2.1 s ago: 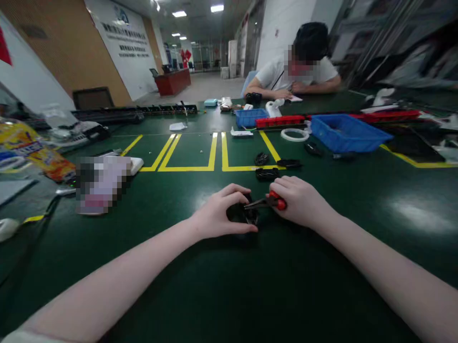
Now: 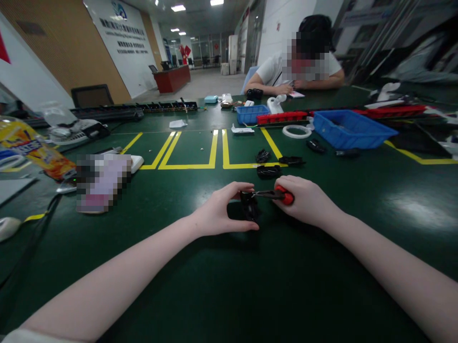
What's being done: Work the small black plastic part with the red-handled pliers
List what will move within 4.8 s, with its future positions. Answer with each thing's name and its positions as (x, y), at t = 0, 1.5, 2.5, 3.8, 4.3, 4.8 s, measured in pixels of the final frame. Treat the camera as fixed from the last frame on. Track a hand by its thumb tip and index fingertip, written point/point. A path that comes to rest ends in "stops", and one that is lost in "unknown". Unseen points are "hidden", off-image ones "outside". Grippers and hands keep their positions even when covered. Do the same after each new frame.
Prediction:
red-handled needle-nose pliers: (279, 194) (280, 184) hidden hidden hidden (291, 214)
left hand: (257, 229)/(258, 187) (254, 229)/(248, 200) (253, 230)/(246, 188) (243, 211)/(244, 203) (243, 214)/(241, 204) (240, 213)/(242, 207)
right hand: (276, 197)/(281, 198) (266, 190)/(276, 179) unknown

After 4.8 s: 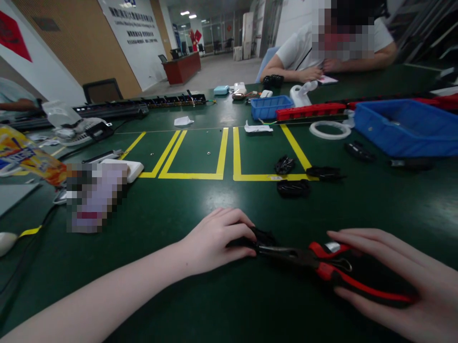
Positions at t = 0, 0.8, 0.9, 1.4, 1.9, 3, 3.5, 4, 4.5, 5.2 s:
right hand: (339, 278)/(329, 235) (337, 283)/(326, 238) (336, 282)/(326, 239) (336, 287)/(324, 240) (335, 286)/(324, 241) (337, 286)/(328, 244) (337, 286)/(328, 246) (336, 287)/(328, 248) (336, 288)/(328, 248) (337, 282)/(329, 243)

